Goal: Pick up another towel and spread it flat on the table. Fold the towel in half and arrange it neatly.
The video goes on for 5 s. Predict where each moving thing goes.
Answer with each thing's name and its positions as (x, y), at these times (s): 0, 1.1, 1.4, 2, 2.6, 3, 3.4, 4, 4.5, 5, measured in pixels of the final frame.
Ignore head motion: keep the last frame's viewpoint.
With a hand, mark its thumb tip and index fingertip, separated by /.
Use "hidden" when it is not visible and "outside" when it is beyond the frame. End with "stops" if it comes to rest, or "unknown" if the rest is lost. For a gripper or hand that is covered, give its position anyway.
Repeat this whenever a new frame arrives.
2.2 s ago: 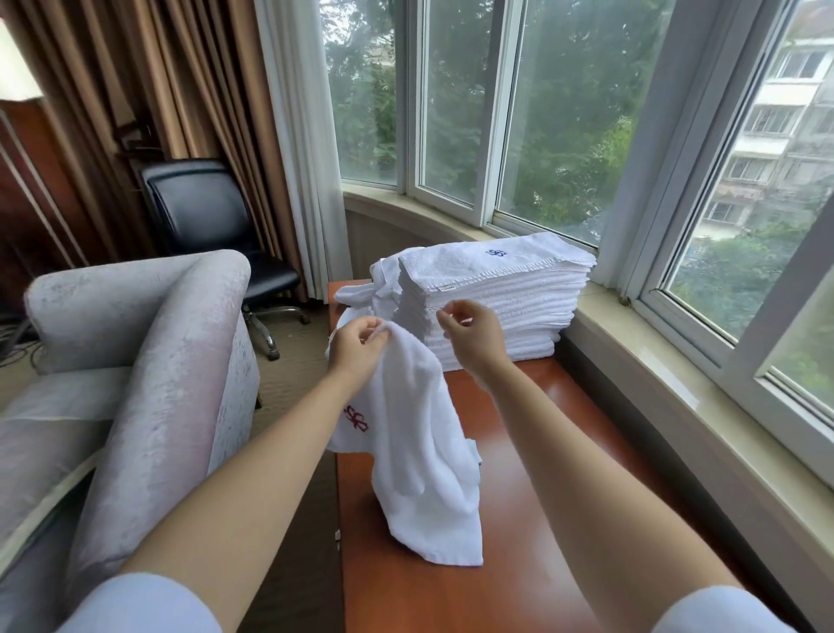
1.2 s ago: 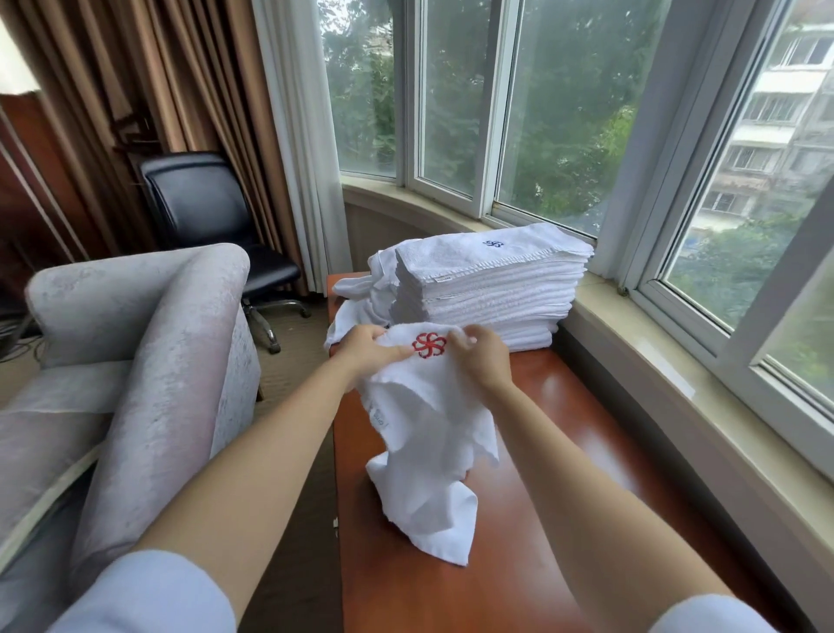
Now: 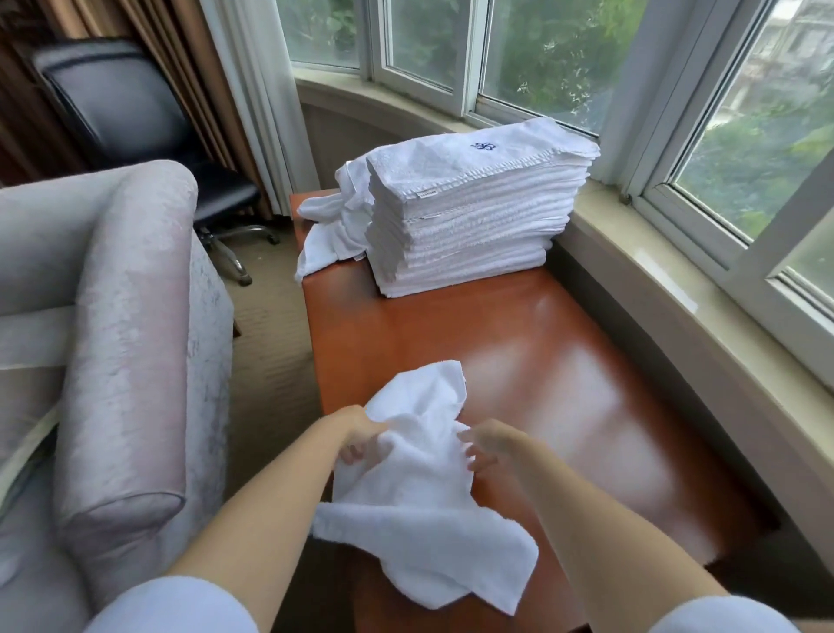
white towel with red flower logo: (417, 483) (437, 418) (428, 414) (415, 415) (456, 396) (498, 384) (468, 390) (473, 386) (485, 392) (482, 420)
left hand: (396, 419)/(370, 441) (410, 371)/(417, 377) (385, 334)/(370, 328) unknown
right hand: (453, 435)/(463, 450) (469, 429)/(462, 424) (467, 387)/(458, 393) (484, 401)/(499, 396) (599, 260)/(606, 207) (651, 201)/(683, 133) (510, 309)/(524, 281) (519, 390)/(528, 374) (585, 461)/(599, 469) (591, 490)/(611, 492)

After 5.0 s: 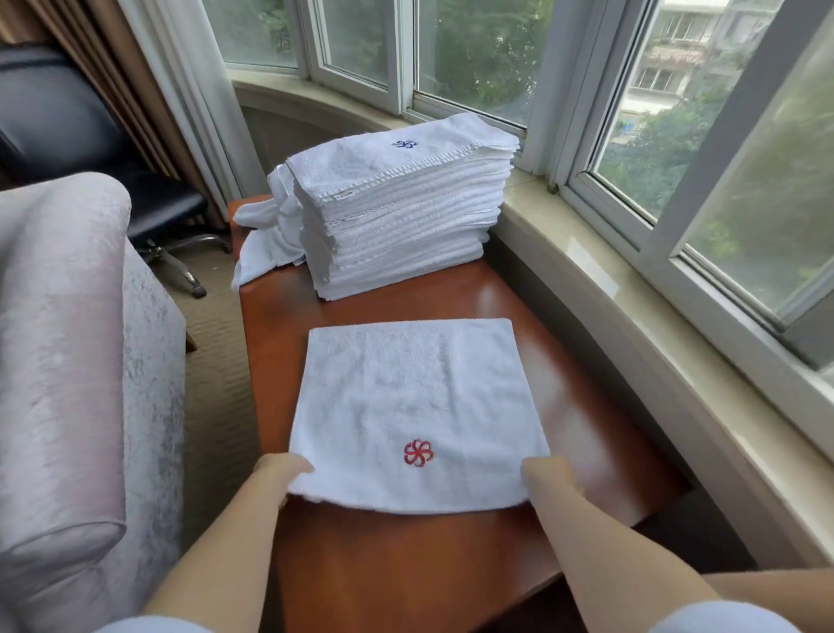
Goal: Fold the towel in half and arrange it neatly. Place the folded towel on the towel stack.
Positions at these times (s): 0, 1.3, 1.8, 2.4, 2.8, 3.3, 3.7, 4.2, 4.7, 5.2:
white towel with red flower logo: (417, 415) (398, 383) (386, 404) (381, 407) (345, 371) (131, 353) (135, 270) (217, 152) (283, 101) (340, 98)
right hand: (521, 471)/(542, 471) (548, 358)/(574, 353) (479, 359)/(493, 343) (465, 373)/(472, 381) (393, 302)/(376, 284) (155, 265)/(177, 252) (138, 183)/(150, 175) (230, 94)/(231, 81) (299, 43)/(304, 35) (357, 43)/(353, 38)

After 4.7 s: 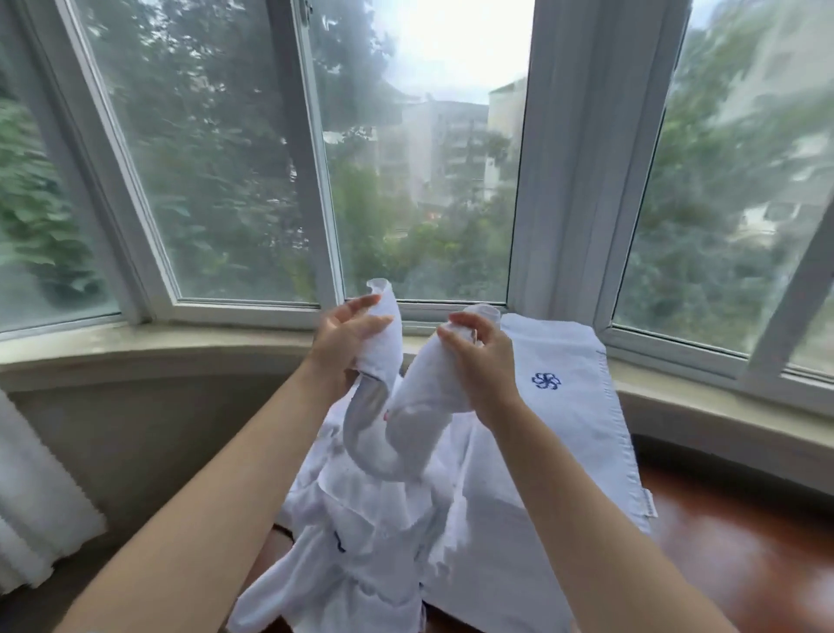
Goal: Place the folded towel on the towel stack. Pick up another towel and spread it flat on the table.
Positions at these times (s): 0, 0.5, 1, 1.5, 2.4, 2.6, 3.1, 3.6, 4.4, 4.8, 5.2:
white towel with red flower logo: (407, 405) (449, 362) (529, 331) (552, 368) (561, 390) (560, 397) (564, 397) (569, 392) stops
white towel with red flower logo: hidden hidden hidden hidden hidden hidden hidden hidden (383, 432) (382, 425) (388, 378)
left hand: (391, 320)/(384, 299) (450, 288)/(450, 268) (525, 230)/(529, 217) (531, 296)/(525, 267) (541, 346)/(539, 305) (544, 348)/(530, 318) (556, 359)/(554, 362) (489, 360)/(502, 366) (361, 435)/(364, 422) (361, 415)/(367, 391) (370, 383)/(371, 392)
right hand: (441, 325)/(444, 314) (487, 299)/(490, 297) (567, 337)/(573, 332) (579, 405)/(608, 395) (575, 429)/(629, 421) (557, 453)/(599, 454) (575, 473)/(618, 476) (503, 424)/(503, 417) (391, 458)/(430, 449) (409, 434)/(422, 438) (406, 363)/(406, 365)

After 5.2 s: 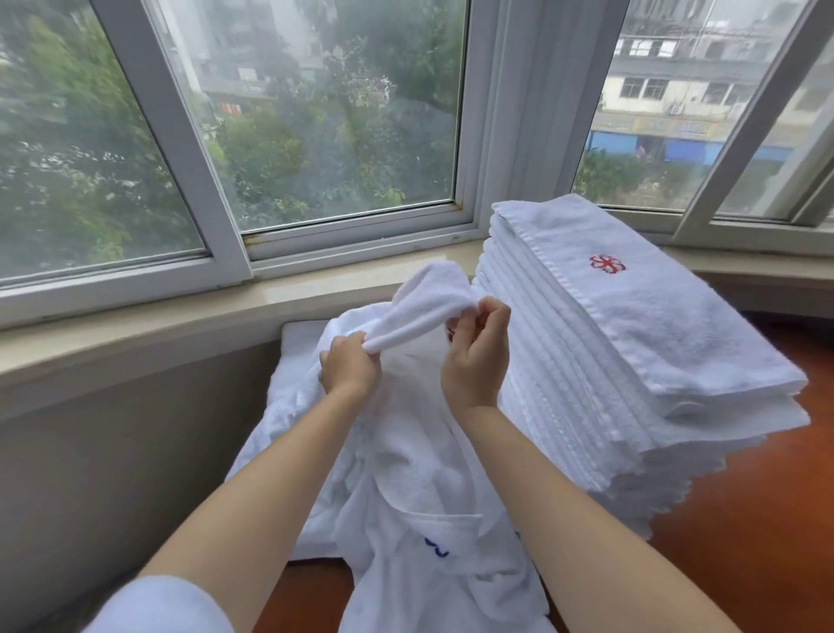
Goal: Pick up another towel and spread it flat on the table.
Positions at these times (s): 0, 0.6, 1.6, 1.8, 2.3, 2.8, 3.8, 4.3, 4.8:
white towel with red flower logo: (414, 333) (360, 361) (400, 496) (505, 580) outside (833, 572) outside outside outside
left hand: (368, 343)/(373, 354) (351, 318)/(359, 272) (394, 420)/(434, 393) (501, 497)/(511, 466) (701, 595)/(700, 584) (822, 508)/(826, 496) outside outside outside
right hand: (468, 308)/(466, 311) (408, 306)/(403, 310) (457, 404)/(445, 420) (544, 498)/(556, 513) (768, 608)/outside outside outside outside outside

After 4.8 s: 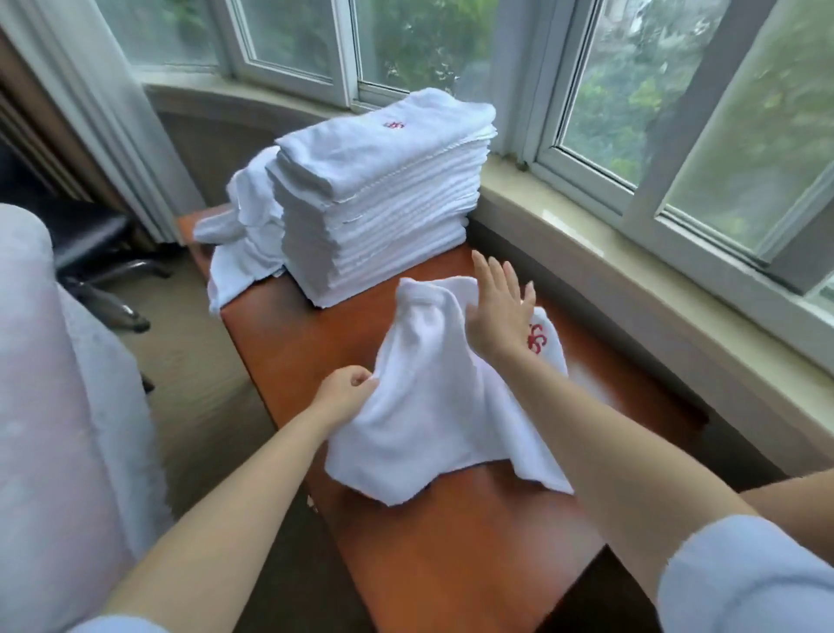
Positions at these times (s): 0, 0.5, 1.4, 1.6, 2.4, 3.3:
white towel with red flower logo: (440, 398) (428, 360) (469, 416) (463, 410) (411, 423) (474, 395)
left hand: (374, 377)/(371, 396) (377, 429)/(383, 409) (415, 431)/(410, 413) (408, 408)/(431, 386) (360, 402)/(342, 400) (380, 424)/(392, 413)
right hand: (475, 303)/(477, 257) (438, 423)/(462, 408) (505, 444)/(502, 455) (522, 423)/(540, 414) (396, 457)/(380, 465) (532, 364)/(535, 366)

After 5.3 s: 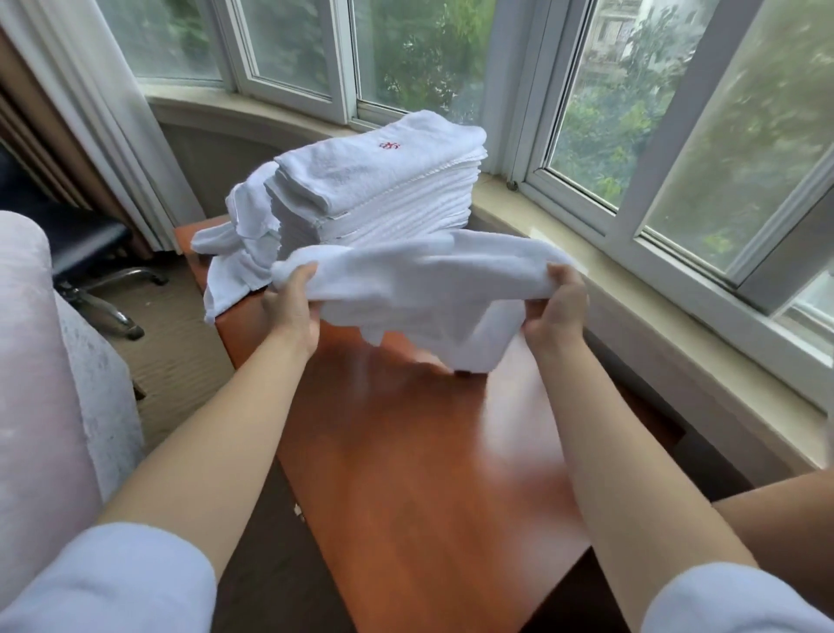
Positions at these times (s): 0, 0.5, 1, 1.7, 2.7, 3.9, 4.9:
white towel with red flower logo: (427, 285) (420, 360) (413, 420) (419, 456) (419, 454) (422, 463) (420, 468)

